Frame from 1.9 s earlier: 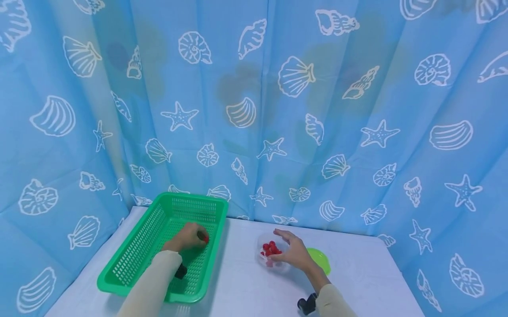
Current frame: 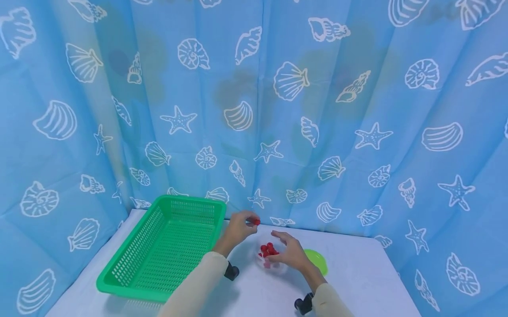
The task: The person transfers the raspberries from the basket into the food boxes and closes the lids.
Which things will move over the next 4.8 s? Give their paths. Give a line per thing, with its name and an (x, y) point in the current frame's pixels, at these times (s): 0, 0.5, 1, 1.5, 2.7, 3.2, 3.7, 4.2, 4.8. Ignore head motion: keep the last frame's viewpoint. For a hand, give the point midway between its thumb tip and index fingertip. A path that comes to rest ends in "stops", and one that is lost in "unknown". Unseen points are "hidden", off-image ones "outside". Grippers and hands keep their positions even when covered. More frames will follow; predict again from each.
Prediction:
red raspberry: (256, 223) (266, 238) (264, 245) hidden hidden hidden hidden hidden hidden
left hand: (264, 222) (272, 238) (271, 246) (272, 249) (298, 240) (307, 253) (305, 253) (309, 249) (302, 248)
right hand: (272, 241) (272, 241) (271, 241) (272, 241) (328, 241) (331, 250) (328, 252) (330, 255) (332, 258)

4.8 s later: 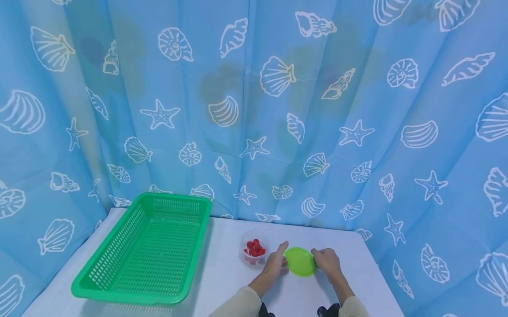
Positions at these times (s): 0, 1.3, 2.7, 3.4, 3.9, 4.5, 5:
round lime-green lid: (300, 262) (304, 234) (260, 240) (254, 241) (254, 242) (257, 239) (258, 239)
left hand: (288, 244) (295, 230) (250, 230) (245, 233) (243, 230) (244, 226) (249, 233)
right hand: (316, 252) (319, 232) (277, 235) stops

